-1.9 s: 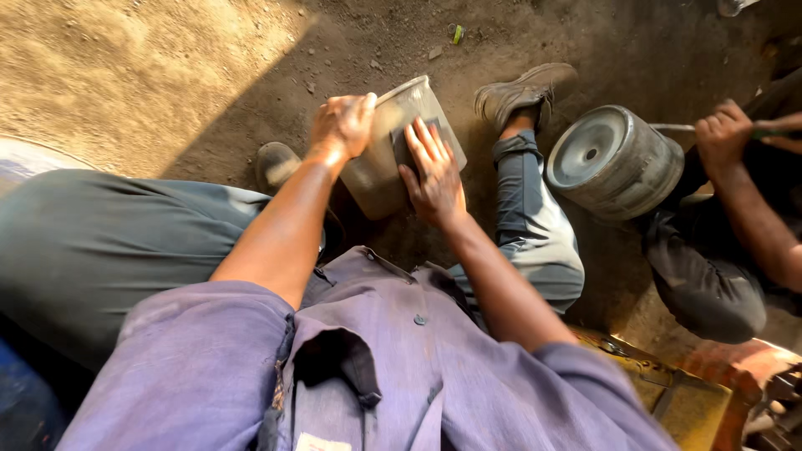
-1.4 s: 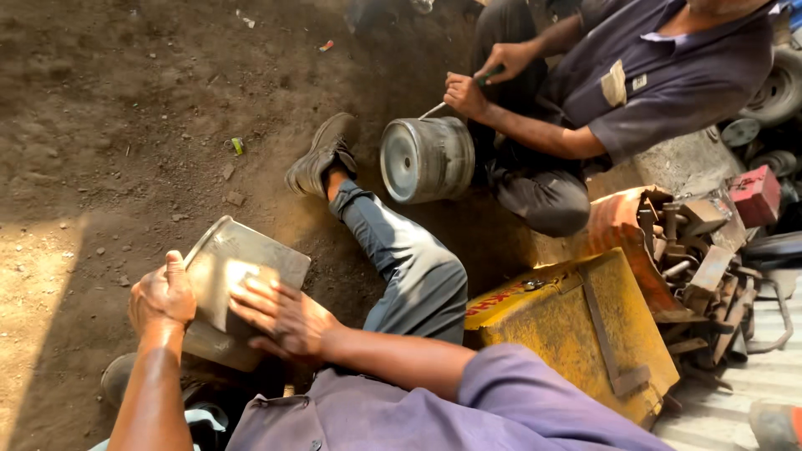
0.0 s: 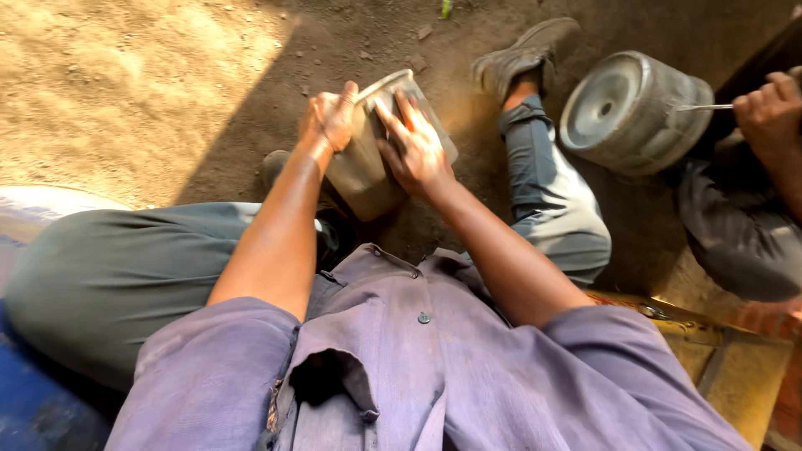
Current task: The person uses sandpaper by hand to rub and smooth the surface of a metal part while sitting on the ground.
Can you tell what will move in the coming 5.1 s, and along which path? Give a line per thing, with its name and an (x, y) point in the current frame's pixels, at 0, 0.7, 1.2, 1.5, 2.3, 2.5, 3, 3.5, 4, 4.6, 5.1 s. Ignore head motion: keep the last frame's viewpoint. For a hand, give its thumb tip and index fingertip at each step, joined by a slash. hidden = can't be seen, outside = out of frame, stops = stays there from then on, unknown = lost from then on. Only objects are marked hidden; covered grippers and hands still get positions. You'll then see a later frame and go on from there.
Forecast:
smooth open metal pot: (380, 150) (377, 160) (374, 157) (373, 150) (407, 157) (396, 144) (381, 144) (363, 151) (378, 142) (400, 141) (401, 145)
folded sandpaper piece: (388, 116) (406, 106) (405, 106) (367, 133) (424, 137) (435, 138) (444, 144) (424, 126) (431, 122) (438, 118) (435, 158)
left hand: (354, 80)/(351, 116) (357, 90)/(352, 122) (355, 89)/(352, 126) (352, 87)/(350, 125) (394, 109)/(387, 108) (388, 107)/(377, 113) (357, 119)/(350, 128) (365, 117)/(358, 126) (371, 121)/(362, 124) (373, 101)/(364, 112) (371, 103)/(364, 116)
right hand: (380, 143)/(377, 104) (399, 112)/(401, 94) (393, 110)/(395, 88) (377, 159)/(363, 136) (406, 158)/(396, 154) (419, 170)/(419, 136) (422, 170)/(429, 136) (414, 134)/(426, 111) (412, 135)/(428, 105) (434, 113)/(438, 94) (425, 163)/(449, 134)

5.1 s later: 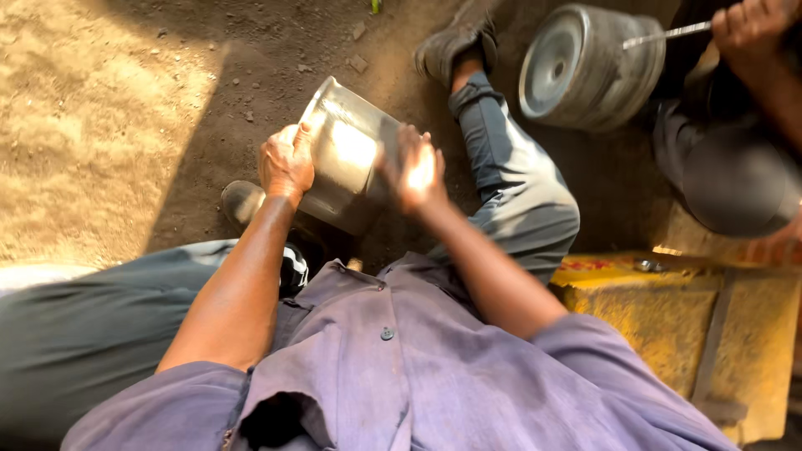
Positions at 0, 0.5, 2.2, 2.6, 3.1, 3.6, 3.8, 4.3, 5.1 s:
smooth open metal pot: (348, 157) (335, 162) hidden (349, 173) (352, 166) (346, 188) (349, 175) (355, 194) (339, 170)
folded sandpaper piece: (388, 160) (357, 174) (391, 174) (381, 152) (389, 134) (386, 147) (385, 153) (382, 165) (354, 192)
right hand: (379, 168)/(398, 134) (357, 202)/(375, 155) (376, 207)/(386, 164) (366, 177)/(381, 134) (380, 143)/(372, 119) (368, 155)/(380, 117) (364, 208)/(372, 162) (375, 167)/(381, 130) (351, 229)/(356, 175)

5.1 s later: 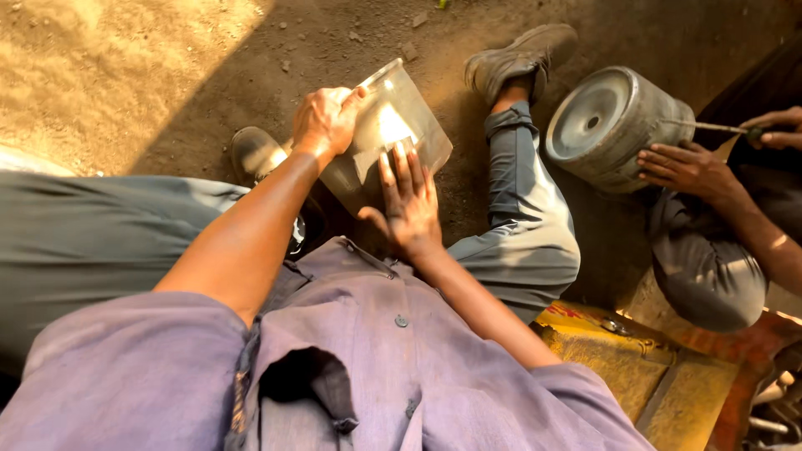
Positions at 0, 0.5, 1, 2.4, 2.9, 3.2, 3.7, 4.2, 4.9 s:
smooth open metal pot: (382, 138) (378, 147) (381, 137) (369, 149) (369, 150) (373, 146) (367, 150) (367, 150) (374, 154)
folded sandpaper piece: (386, 165) (433, 140) (433, 129) (421, 128) (402, 90) (399, 96) (392, 106) (371, 119) hidden
left hand: (365, 86)/(352, 109) (376, 88)/(363, 103) (380, 90)/(371, 92) (365, 81)/(359, 104) (358, 77)/(358, 110) (343, 62)/(335, 110) (354, 73)/(345, 111) (353, 74)/(348, 104) (358, 92)/(353, 98)
right hand: (369, 200)/(395, 149) (440, 123)/(437, 117) (418, 152)/(434, 125) (414, 116)/(414, 96) (394, 90)/(398, 68) (349, 172)/(341, 142) (380, 114)/(378, 86) (374, 142)/(361, 112) (397, 113)/(394, 92)

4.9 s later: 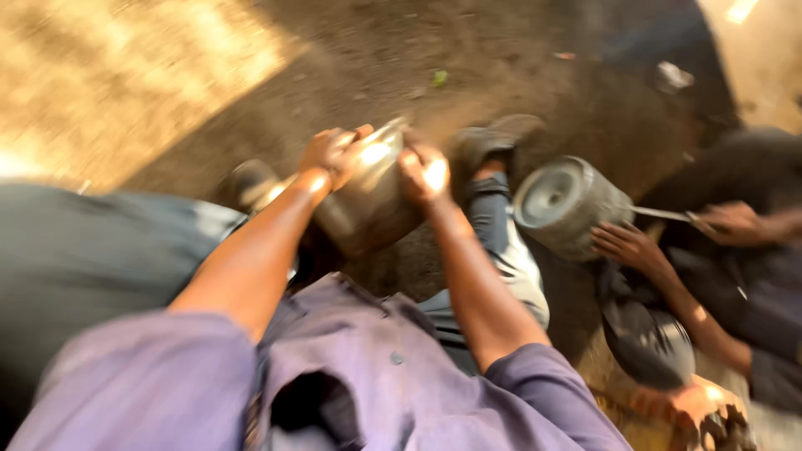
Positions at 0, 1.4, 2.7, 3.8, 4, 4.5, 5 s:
smooth open metal pot: (373, 188) (382, 187) (376, 188) (368, 187) (366, 178) (384, 174) (359, 170)
folded sandpaper piece: hidden (408, 155) (376, 171) (380, 184) (383, 179) (392, 170) (400, 160)
left hand: (366, 131)/(358, 138) (365, 124)/(354, 145) (362, 130)/(344, 154) (350, 123)/(337, 152) (363, 123)/(349, 141) (375, 127)/(364, 138) (364, 122)/(352, 139)
right hand: (398, 153)/(396, 135) (394, 165)/(407, 134) (357, 191)/(386, 150) (365, 198)/(393, 157) (387, 178)/(402, 149) (368, 215)/(377, 179) (394, 173)/(407, 151)

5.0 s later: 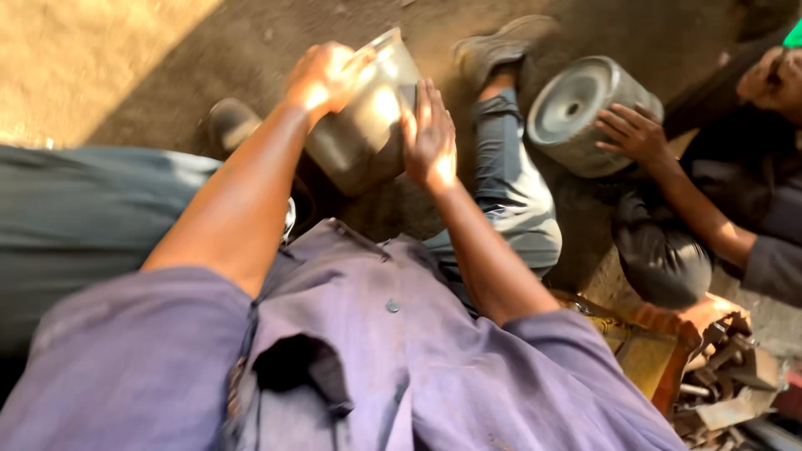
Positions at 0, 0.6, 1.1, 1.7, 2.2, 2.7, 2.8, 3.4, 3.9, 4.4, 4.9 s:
smooth open metal pot: (366, 115) (372, 116) (380, 116) (370, 112) (377, 117) (382, 111) (380, 116) (381, 119) (384, 129) (397, 134) (388, 135)
folded sandpaper piece: (411, 103) (427, 97) (437, 93) (389, 129) (421, 90) (434, 75) (399, 133) (427, 98) (439, 127) (501, 107) (415, 136)
left hand: (369, 57)/(356, 78) (380, 49)/(362, 77) (377, 50)/(356, 78) (330, 83)/(346, 95) (361, 102)/(371, 116) (346, 112)/(368, 128) (339, 111)/(365, 129) (343, 116)/(354, 136) (364, 134)/(363, 144) (360, 122)/(364, 151) (364, 153)/(350, 148)
right hand: (404, 118)/(419, 91) (424, 111)/(436, 84) (442, 95)/(439, 84) (363, 152)/(378, 109) (417, 99)/(431, 69) (426, 91)/(444, 56) (390, 155)/(397, 120) (424, 119)/(443, 84) (423, 135)/(470, 108) (501, 138)/(505, 113) (404, 162)/(405, 140)

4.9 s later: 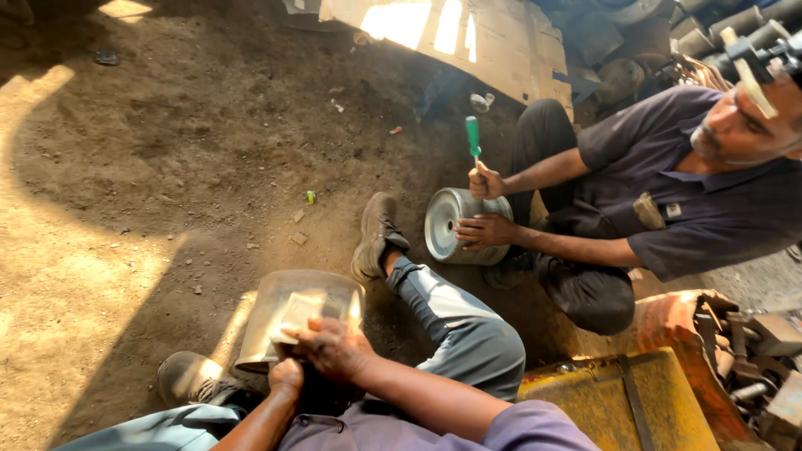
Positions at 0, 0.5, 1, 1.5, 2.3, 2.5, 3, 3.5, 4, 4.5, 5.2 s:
smooth open metal pot: (301, 319) (300, 327) (304, 321) (278, 318) (271, 312) (268, 314) (261, 305) (276, 319) (279, 321) (266, 327) (267, 321)
folded sandpaper piece: (298, 318) (304, 303) (329, 254) (309, 257) (308, 271) (307, 279) (280, 308) (305, 263) (308, 264) (297, 285) (279, 308)
left hand: (285, 348)/(275, 349) (288, 343)/(302, 369) (292, 338)/(299, 361) (251, 337)/(272, 343) (230, 329)/(247, 347) (222, 327)/(235, 342) (282, 332)/(290, 327) (301, 329)/(313, 340) (325, 358)/(338, 370) (308, 357)/(319, 369) (298, 355)/(316, 354)
right hand: (299, 343)/(292, 326) (317, 306)/(309, 299) (327, 283)/(323, 278) (311, 285)/(314, 282) (321, 293)/(312, 285) (316, 306)/(314, 304) (298, 326)/(294, 315) (309, 286)/(300, 275) (316, 287)/(309, 283) (306, 302)/(294, 285) (290, 345)/(281, 303)

